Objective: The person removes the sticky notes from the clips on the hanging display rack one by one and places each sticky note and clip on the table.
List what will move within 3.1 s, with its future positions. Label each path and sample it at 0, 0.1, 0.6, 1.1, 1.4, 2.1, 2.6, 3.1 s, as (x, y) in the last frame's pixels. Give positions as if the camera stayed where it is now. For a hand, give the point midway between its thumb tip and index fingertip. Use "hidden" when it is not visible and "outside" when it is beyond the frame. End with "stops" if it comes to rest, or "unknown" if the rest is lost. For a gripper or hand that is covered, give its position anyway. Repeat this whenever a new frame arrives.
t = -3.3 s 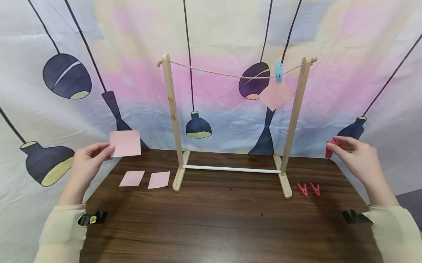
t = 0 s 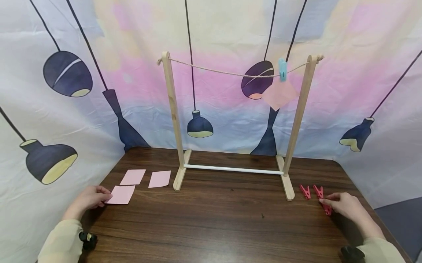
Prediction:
right hand: (320, 199) (320, 199) (321, 199) (325, 194) (328, 179) (325, 124) (319, 90) (303, 72)

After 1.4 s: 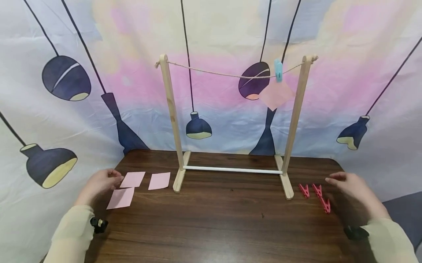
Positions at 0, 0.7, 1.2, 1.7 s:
left hand: (115, 178) (148, 136) (173, 122) (188, 113)
right hand: (325, 177) (321, 123) (314, 90) (298, 72)

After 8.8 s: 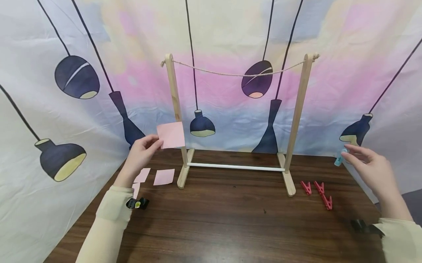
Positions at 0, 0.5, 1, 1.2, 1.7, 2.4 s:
pink sticky note: (171, 135) (159, 159) (161, 182) (160, 184) (159, 190) (157, 191)
light blue clothespin: (340, 157) (346, 170) (335, 175) (328, 180) (316, 191) (312, 203)
left hand: (158, 142) (145, 163) (147, 185) (147, 188) (145, 193) (144, 194)
right hand: (342, 148) (347, 164) (334, 169) (326, 173) (312, 183) (305, 196)

